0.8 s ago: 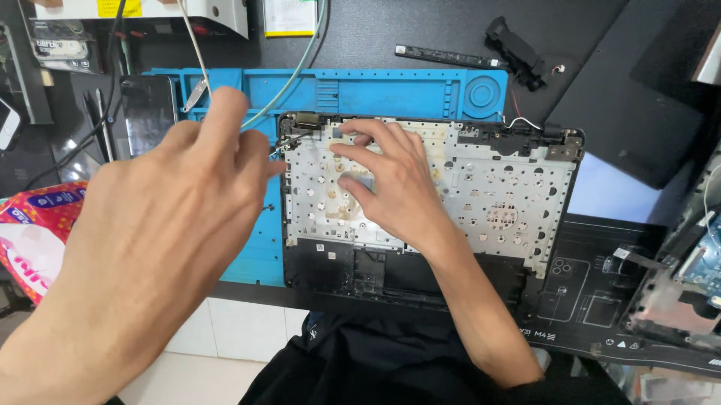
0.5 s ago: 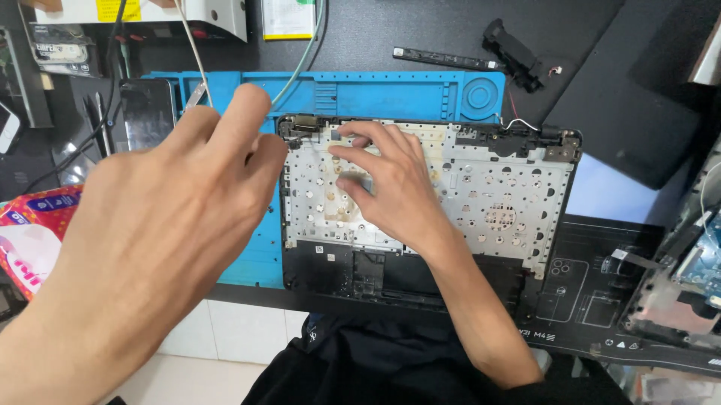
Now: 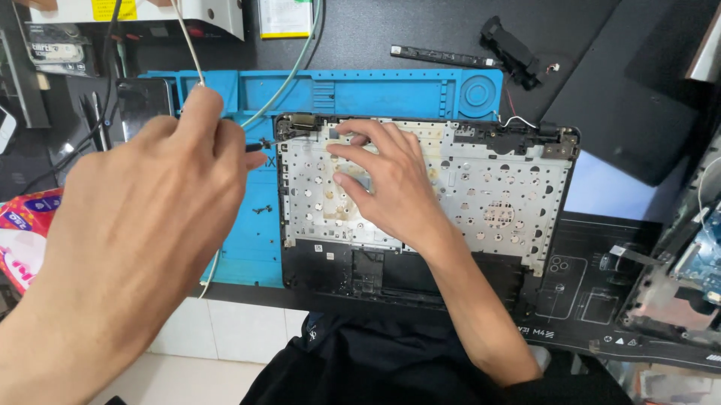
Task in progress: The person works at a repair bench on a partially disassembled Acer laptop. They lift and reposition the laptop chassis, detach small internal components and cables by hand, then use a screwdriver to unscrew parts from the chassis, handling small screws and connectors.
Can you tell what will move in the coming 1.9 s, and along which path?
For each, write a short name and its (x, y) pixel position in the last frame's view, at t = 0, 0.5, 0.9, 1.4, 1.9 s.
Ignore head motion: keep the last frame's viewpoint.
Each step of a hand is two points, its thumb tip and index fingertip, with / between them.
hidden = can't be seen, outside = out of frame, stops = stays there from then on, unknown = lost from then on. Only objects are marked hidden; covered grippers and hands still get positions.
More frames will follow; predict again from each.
black-handled screwdriver: (254, 147) (251, 162) (249, 184) (250, 187) (225, 190)
left hand: (228, 178)/(200, 160) (216, 181)/(184, 186) (216, 201)/(182, 199) (224, 203)/(179, 206) (187, 204)/(155, 211)
right hand: (338, 183)/(330, 154) (333, 184)/(332, 143) (334, 184)/(338, 166) (341, 183)/(341, 170) (356, 169)/(360, 159)

